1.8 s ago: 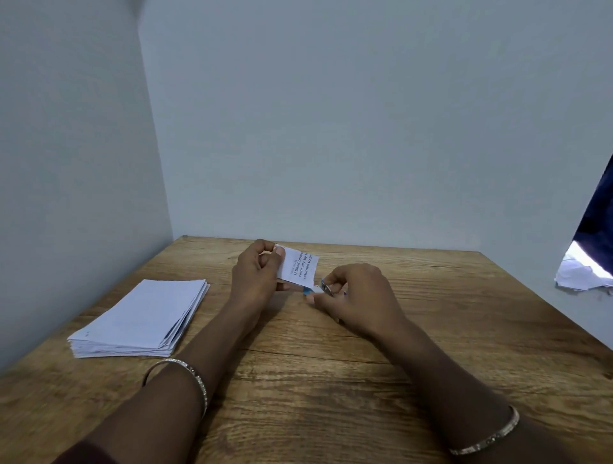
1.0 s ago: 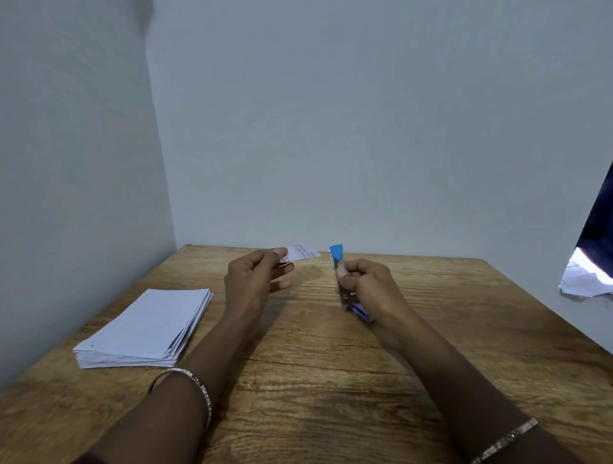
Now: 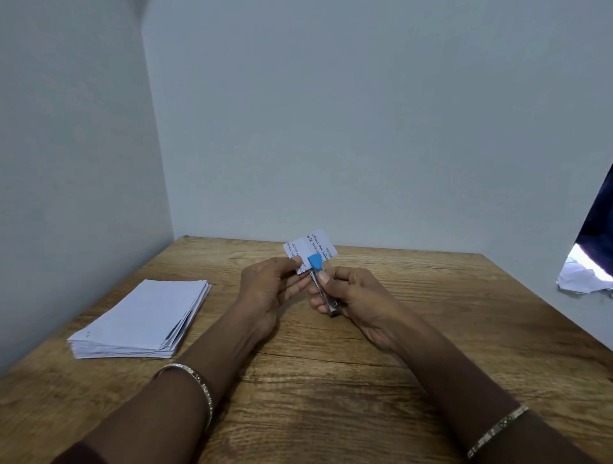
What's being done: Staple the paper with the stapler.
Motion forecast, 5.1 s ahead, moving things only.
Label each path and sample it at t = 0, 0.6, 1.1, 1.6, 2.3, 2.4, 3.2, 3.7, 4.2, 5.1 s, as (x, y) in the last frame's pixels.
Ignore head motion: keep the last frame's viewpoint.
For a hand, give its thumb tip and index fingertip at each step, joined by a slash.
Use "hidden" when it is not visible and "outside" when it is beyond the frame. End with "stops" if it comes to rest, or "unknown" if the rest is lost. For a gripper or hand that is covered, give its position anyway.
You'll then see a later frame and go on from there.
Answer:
small folded printed paper: (310, 251) (318, 248) (306, 250) (308, 248) (317, 253) (317, 253) (308, 251) (311, 251) (310, 252) (285, 240)
left hand: (303, 264)/(304, 264) (310, 263)/(311, 268) (299, 261)/(299, 261) (301, 257)/(300, 260) (311, 260)/(310, 261) (310, 261)/(309, 260) (302, 262)/(298, 259) (309, 266)/(303, 260) (314, 267)/(304, 258) (279, 253)/(283, 243)
right hand: (316, 275)/(309, 279) (323, 273)/(316, 278) (319, 276)/(312, 276) (324, 272)/(314, 276) (331, 275)/(321, 276) (329, 274)/(321, 277) (328, 269)/(321, 272) (328, 269)/(321, 271) (330, 271)/(321, 272) (322, 283)/(336, 270)

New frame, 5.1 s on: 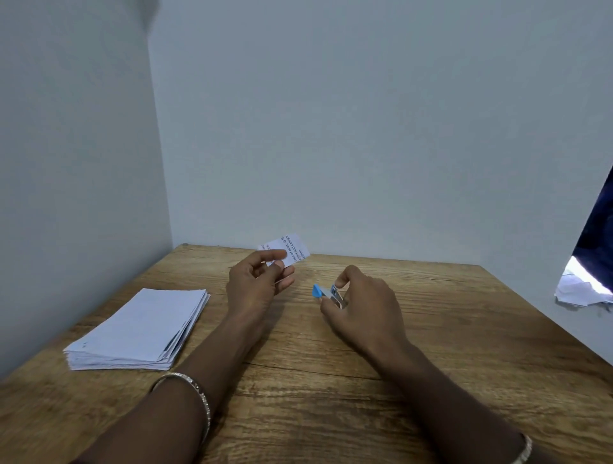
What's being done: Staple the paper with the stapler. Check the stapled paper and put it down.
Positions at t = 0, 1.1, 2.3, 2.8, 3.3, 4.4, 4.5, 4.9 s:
small folded printed paper: (285, 251) (317, 278) (320, 287) (321, 284) (315, 268) (318, 280) (318, 280) (304, 295)
blue and silver stapler: (331, 298) (331, 315) stops
left hand: (280, 263)/(283, 253) (302, 259)/(316, 270) (316, 271)/(316, 275) (308, 262)/(320, 270) (309, 276)/(309, 268) (306, 260)/(308, 259) (304, 260)/(305, 255) (264, 251)/(271, 252)
right hand: (322, 294)/(336, 282) (330, 267)/(329, 267) (325, 267)/(324, 272) (331, 262)/(321, 271) (331, 276)/(329, 273) (337, 263)/(336, 264) (334, 266)/(336, 264) (300, 295)/(298, 292)

